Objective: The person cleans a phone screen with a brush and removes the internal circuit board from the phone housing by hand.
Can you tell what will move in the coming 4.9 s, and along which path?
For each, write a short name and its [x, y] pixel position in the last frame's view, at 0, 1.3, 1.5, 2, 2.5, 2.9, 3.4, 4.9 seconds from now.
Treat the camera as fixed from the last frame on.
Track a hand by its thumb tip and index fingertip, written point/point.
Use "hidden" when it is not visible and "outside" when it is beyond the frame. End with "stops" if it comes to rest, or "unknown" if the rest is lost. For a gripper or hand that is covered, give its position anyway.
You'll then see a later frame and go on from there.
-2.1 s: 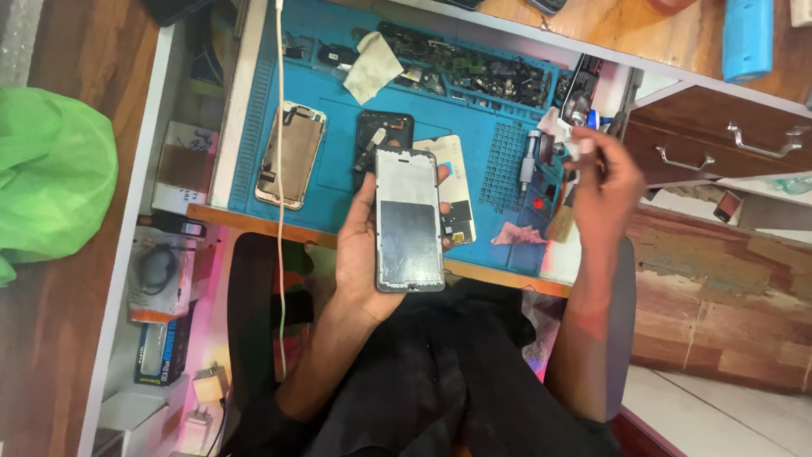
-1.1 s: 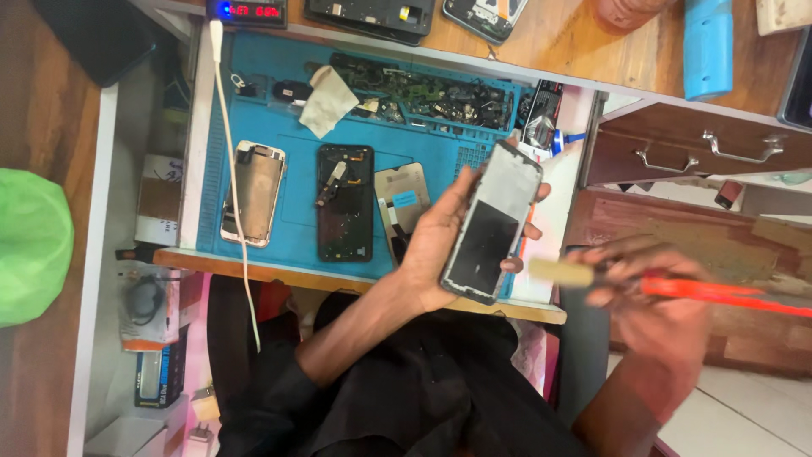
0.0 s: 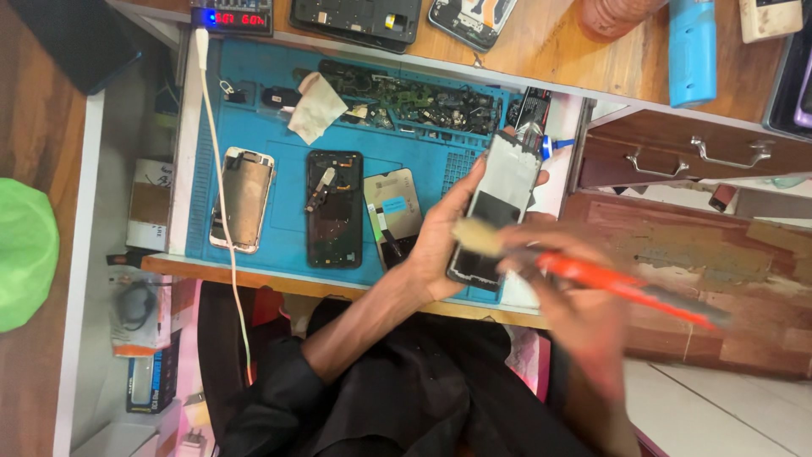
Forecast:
phone frame with grey and black inner plate: [496, 211] [448, 185] [446, 188] [454, 228] [434, 226] [415, 218] [414, 217] [391, 203]
orange-handled paint brush: [590, 274] [566, 248] [617, 306] [564, 200] [570, 215] [569, 196] [531, 238] [479, 318]
left hand: [477, 160]/[538, 171] [406, 145]/[441, 97] [396, 150]/[441, 101] [407, 180]/[476, 146] [418, 193]/[451, 148] [365, 185]/[421, 137] [375, 186]/[418, 134] [320, 158]/[386, 117]
right hand: [513, 262]/[512, 240] [539, 243]/[528, 219] [536, 272]/[530, 254] [558, 166]/[540, 127] [523, 185]/[530, 158] [516, 177]/[525, 153] [464, 198]/[464, 168] [406, 315]/[384, 285]

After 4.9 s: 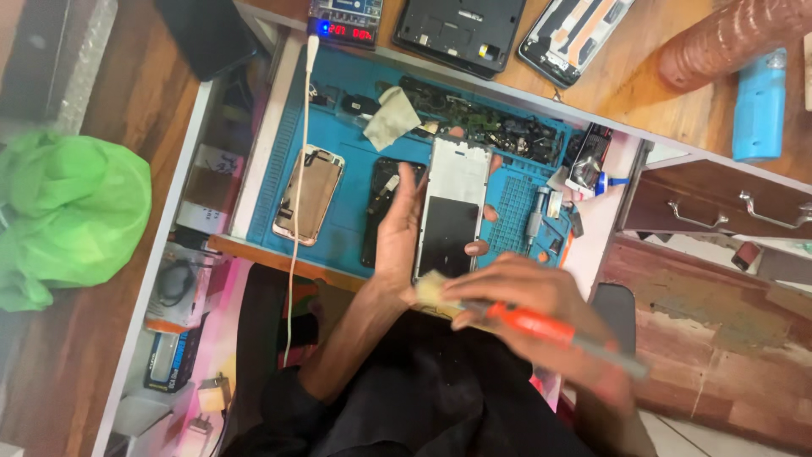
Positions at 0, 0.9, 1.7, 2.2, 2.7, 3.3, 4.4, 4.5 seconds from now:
phone frame with grey and black inner plate: [453, 211] [445, 205] [450, 212] [434, 199] [445, 199] [467, 232] [463, 234] [457, 225]
orange-handled paint brush: [530, 325] [500, 314] [540, 212] [539, 277] [526, 286] [561, 237] [533, 265] [533, 248]
left hand: [395, 162]/[459, 133] [387, 164]/[464, 153] [423, 184]/[444, 150] [385, 173]/[426, 128] [395, 170]/[437, 119] [418, 195]/[480, 174] [455, 208]/[477, 166] [441, 207]/[462, 154]
right hand: [462, 314]/[447, 284] [450, 280]/[430, 262] [487, 185]/[489, 163] [477, 279]/[454, 263] [476, 272]/[462, 252] [507, 192]/[500, 171] [507, 209]/[489, 187] [514, 207]/[497, 181]

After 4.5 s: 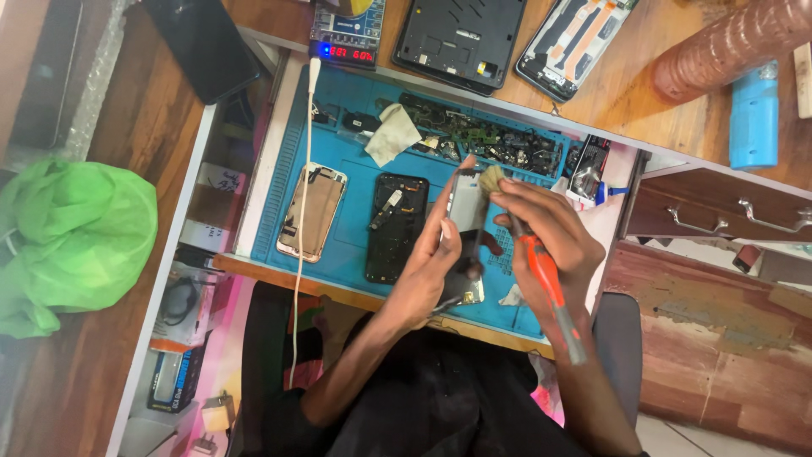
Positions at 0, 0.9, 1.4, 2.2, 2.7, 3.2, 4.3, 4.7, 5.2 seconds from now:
phone frame with grey and black inner plate: [462, 239] [465, 246] [467, 239] [456, 251] [443, 249] [455, 248] [435, 244] [448, 257] [418, 234]
orange-handled paint brush: [537, 260] [558, 284] [576, 292] [583, 268] [536, 245] [575, 254] [505, 351] [551, 259] [494, 341]
left hand: [447, 221]/[466, 169] [447, 221]/[476, 167] [473, 248]/[490, 190] [437, 231]/[467, 176] [419, 251]/[451, 181] [429, 221]/[460, 166] [375, 208]/[432, 174] [403, 216]/[464, 186] [391, 198]/[411, 155]
right hand: [517, 220]/[500, 195] [502, 212]/[504, 186] [502, 214]/[508, 200] [510, 212]/[521, 191] [484, 205]/[489, 184] [512, 205]/[524, 177] [448, 326]/[424, 329] [489, 216]/[484, 201] [425, 332]/[417, 319]

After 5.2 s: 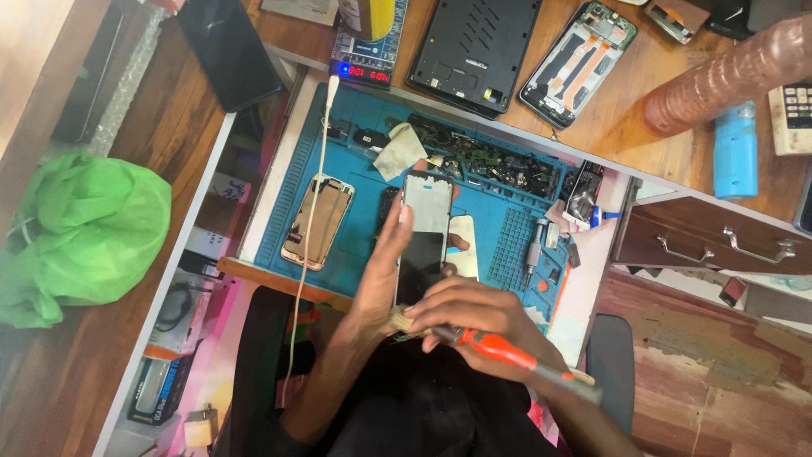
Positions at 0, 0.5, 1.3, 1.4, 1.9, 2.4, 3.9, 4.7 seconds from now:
phone frame with grey and black inner plate: [422, 244] [432, 240] [446, 234] [456, 244] [438, 235] [473, 259] [442, 237] [454, 265]
orange-handled paint brush: [492, 349] [503, 329] [526, 254] [553, 244] [504, 335] [591, 289] [521, 265] [506, 306]
left hand: [401, 207]/[419, 170] [424, 218]/[420, 169] [451, 256]/[438, 184] [468, 268]/[455, 194] [441, 269]/[430, 197] [480, 286]/[481, 214] [431, 252]/[438, 184] [445, 242]/[454, 194]
right hand: [425, 339]/[418, 325] [441, 309]/[435, 300] [471, 243]/[478, 233] [490, 221]/[497, 212] [455, 297]/[460, 284] [514, 227]/[525, 213] [466, 263]/[464, 250] [466, 234]/[477, 212]

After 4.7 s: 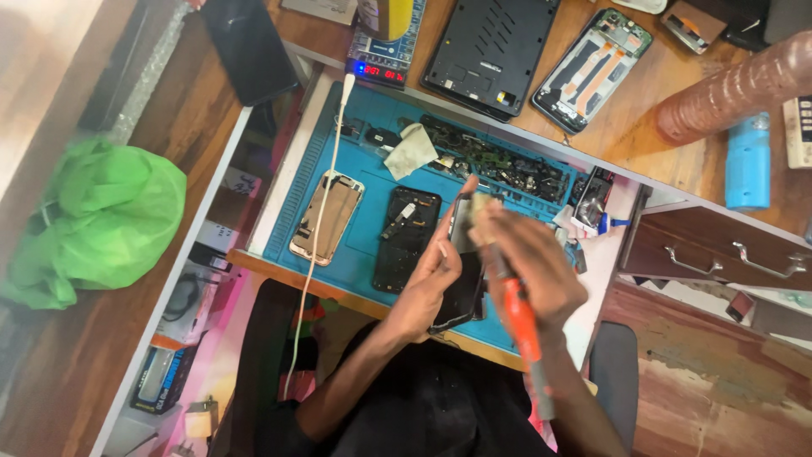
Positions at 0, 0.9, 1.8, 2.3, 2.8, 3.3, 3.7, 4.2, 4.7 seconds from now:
phone frame with grey and black inner plate: [461, 264] [455, 260] [445, 259] [456, 267] [429, 234] [419, 232] [464, 270] [465, 270] [421, 252]
orange-handled paint brush: [513, 305] [526, 282] [487, 327] [536, 293] [495, 289] [506, 302] [525, 287] [532, 296] [583, 243]
left hand: [453, 241]/[463, 194] [443, 239]/[456, 187] [386, 209]/[463, 201] [406, 213]/[477, 209] [385, 197]/[415, 153] [383, 212]/[395, 161] [454, 252]/[456, 219] [456, 244]/[468, 204] [388, 221]/[409, 172]
right hand: [474, 233]/[486, 211] [492, 221]/[495, 200] [438, 276]/[424, 263] [483, 235]/[469, 213] [457, 281]/[465, 269] [466, 273]/[459, 262] [465, 225]/[474, 198] [487, 229]/[492, 213] [553, 281]/[571, 267]

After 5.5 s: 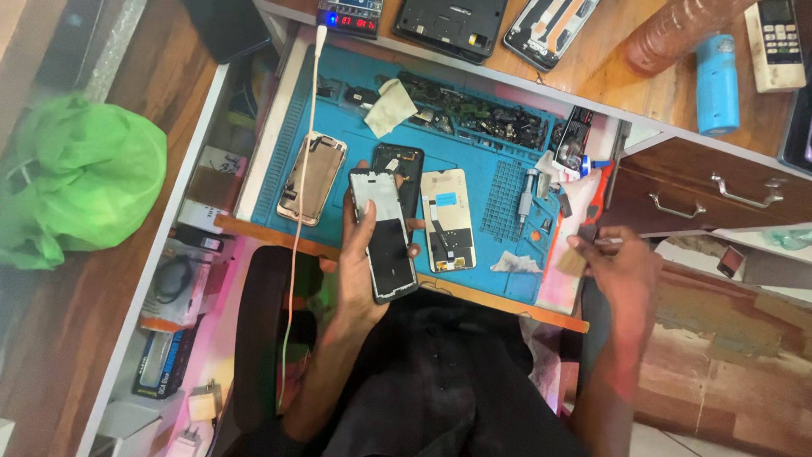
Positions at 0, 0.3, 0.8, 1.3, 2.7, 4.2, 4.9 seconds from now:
phone frame with grey and black inner plate: [383, 236] [377, 226] [386, 214] [397, 243] [392, 201] [446, 218] [477, 202]
orange-handled paint brush: [591, 218] [593, 218] [566, 237] [487, 214] [492, 209] [571, 186] [571, 186]
left hand: [364, 204]/[364, 166] [360, 198]/[357, 162] [389, 188]/[390, 154] [394, 201]/[412, 189] [386, 156]/[428, 179] [369, 134]/[439, 140] [457, 154]/[468, 90]
right hand: [572, 241]/[595, 238] [579, 237]/[602, 232] [560, 279]/[566, 260] [488, 235]/[472, 227] [487, 253]/[479, 239] [486, 202]/[486, 180] [466, 217]/[443, 200]

